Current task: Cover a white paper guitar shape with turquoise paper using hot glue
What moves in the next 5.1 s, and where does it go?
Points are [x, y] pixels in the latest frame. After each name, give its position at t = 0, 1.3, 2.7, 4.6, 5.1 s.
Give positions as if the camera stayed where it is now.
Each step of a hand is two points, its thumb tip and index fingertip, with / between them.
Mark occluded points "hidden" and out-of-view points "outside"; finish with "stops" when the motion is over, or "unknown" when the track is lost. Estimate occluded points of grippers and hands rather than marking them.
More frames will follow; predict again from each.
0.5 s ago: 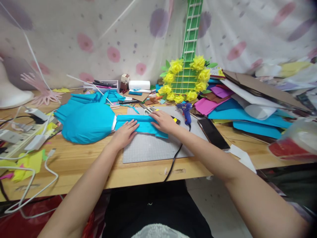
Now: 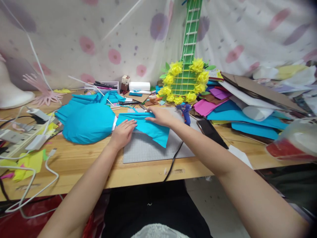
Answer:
paper guitar shape with turquoise body and white neck: [94, 124] [94, 124] [91, 136] [95, 131] [83, 133]
turquoise paper piece with lengthwise folds: [145, 126] [144, 132] [124, 120] [143, 97] [143, 97]
long pleated turquoise paper strip: hidden hidden [91, 101] [94, 88] [118, 112]
left hand: [133, 129]/[139, 127] [136, 129]/[137, 120] [99, 113]/[94, 109] [102, 83]/[96, 79] [137, 121]/[143, 120]
right hand: [147, 117]/[147, 112] [141, 128]/[143, 119] [133, 116]/[130, 115] [149, 108]/[147, 107] [138, 97]/[131, 105]

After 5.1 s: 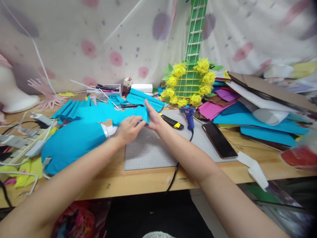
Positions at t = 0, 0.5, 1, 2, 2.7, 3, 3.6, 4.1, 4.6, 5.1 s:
paper guitar shape with turquoise body and white neck: [82, 141] [71, 150] stops
long pleated turquoise paper strip: [119, 116] [140, 124] [133, 123] [130, 126] [126, 126] [126, 126] [126, 127] [127, 126] [134, 124] [135, 124]
left hand: [139, 126]/[144, 124] [132, 125]/[129, 113] [116, 124]/[112, 124] [114, 133]/[116, 130] [106, 138]/[110, 130] [107, 139]/[109, 131] [113, 141]/[108, 127] [117, 132]/[113, 123] [130, 135]/[125, 121] [125, 129]/[123, 121]
right hand: [140, 101]/[132, 110] [141, 112]/[143, 109] [158, 109]/[160, 104] [138, 123]/[135, 115] [137, 127]/[133, 121] [140, 126]/[136, 119] [140, 126]/[136, 119] [140, 126]/[136, 119] [144, 128]/[140, 118] [145, 124]/[143, 116]

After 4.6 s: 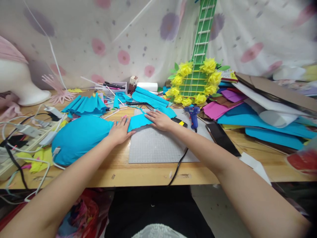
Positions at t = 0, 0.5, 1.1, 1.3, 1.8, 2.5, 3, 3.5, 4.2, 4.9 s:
long pleated turquoise paper strip: [139, 121] [140, 120] [139, 120] [140, 119] [140, 119] [140, 119] [141, 118] [145, 118] [141, 119] [131, 123]
left hand: [135, 131]/[130, 117] [130, 125]/[128, 117] [130, 124]/[125, 117] [130, 125]/[128, 117] [130, 124]/[126, 118] [134, 125]/[126, 119] [132, 125]/[126, 119] [103, 114]/[102, 110] [103, 119]/[106, 115] [110, 133]/[112, 122]
right hand: [148, 125]/[144, 115] [149, 121]/[147, 113] [147, 122]/[147, 114] [147, 122]/[147, 113] [149, 119]/[147, 113] [147, 121]/[149, 112] [148, 121]/[149, 111] [124, 134]/[118, 119] [111, 136]/[108, 124] [130, 128]/[127, 120]

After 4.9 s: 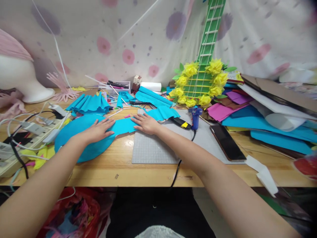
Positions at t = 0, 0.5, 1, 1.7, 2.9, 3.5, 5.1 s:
long pleated turquoise paper strip: [135, 122] [134, 123] [134, 122] [142, 123] [145, 121] [146, 121] [141, 122]
right hand: [134, 128]/[131, 119] [151, 122]/[148, 113] [150, 124]/[147, 114] [152, 125]/[148, 117] [156, 122]/[154, 116] [158, 122]/[156, 116] [152, 124]/[150, 115]

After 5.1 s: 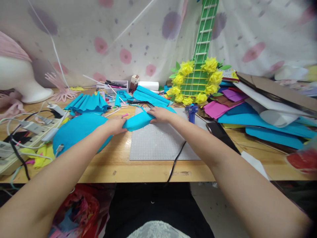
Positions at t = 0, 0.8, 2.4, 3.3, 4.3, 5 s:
paper guitar shape with turquoise body and white neck: [87, 133] [82, 130] [82, 123] [80, 126] [71, 113] [90, 131]
long pleated turquoise paper strip: [139, 120] [137, 117] [137, 118] [140, 117] [138, 109] [145, 114]
right hand: [150, 123]/[147, 114] [150, 117]/[147, 108] [147, 123]/[145, 115] [156, 118]/[152, 114] [154, 111]/[150, 110] [162, 115]/[159, 101]

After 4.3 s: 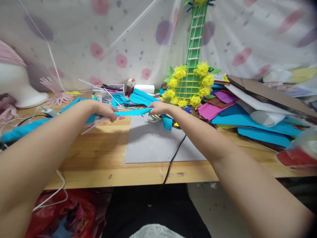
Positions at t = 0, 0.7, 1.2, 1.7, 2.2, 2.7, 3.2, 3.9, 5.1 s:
paper guitar shape with turquoise body and white neck: [67, 118] [85, 134] [87, 137] [87, 137] [87, 137] [87, 137] [87, 137] [87, 142] [85, 140]
long pleated turquoise paper strip: [134, 112] [141, 117] [139, 116] [138, 114] [136, 116] [122, 114] [110, 112] [93, 108] [93, 108]
blue hot glue gun: [187, 111] [187, 111] [187, 111] [187, 117] [192, 111] [150, 116] [145, 113] [125, 116] [169, 97]
left hand: [114, 119]/[116, 114] [129, 130]/[125, 115] [114, 118]/[114, 117] [107, 111]/[108, 108] [106, 112]/[106, 113] [97, 113]/[94, 112] unknown
right hand: [150, 114]/[146, 112] [158, 118]/[154, 103] [180, 98]/[176, 96] [185, 116]/[193, 109] [186, 116]/[187, 114] [146, 121]/[151, 123] [140, 117]/[144, 118] [120, 120]/[127, 123] [165, 93]/[164, 99]

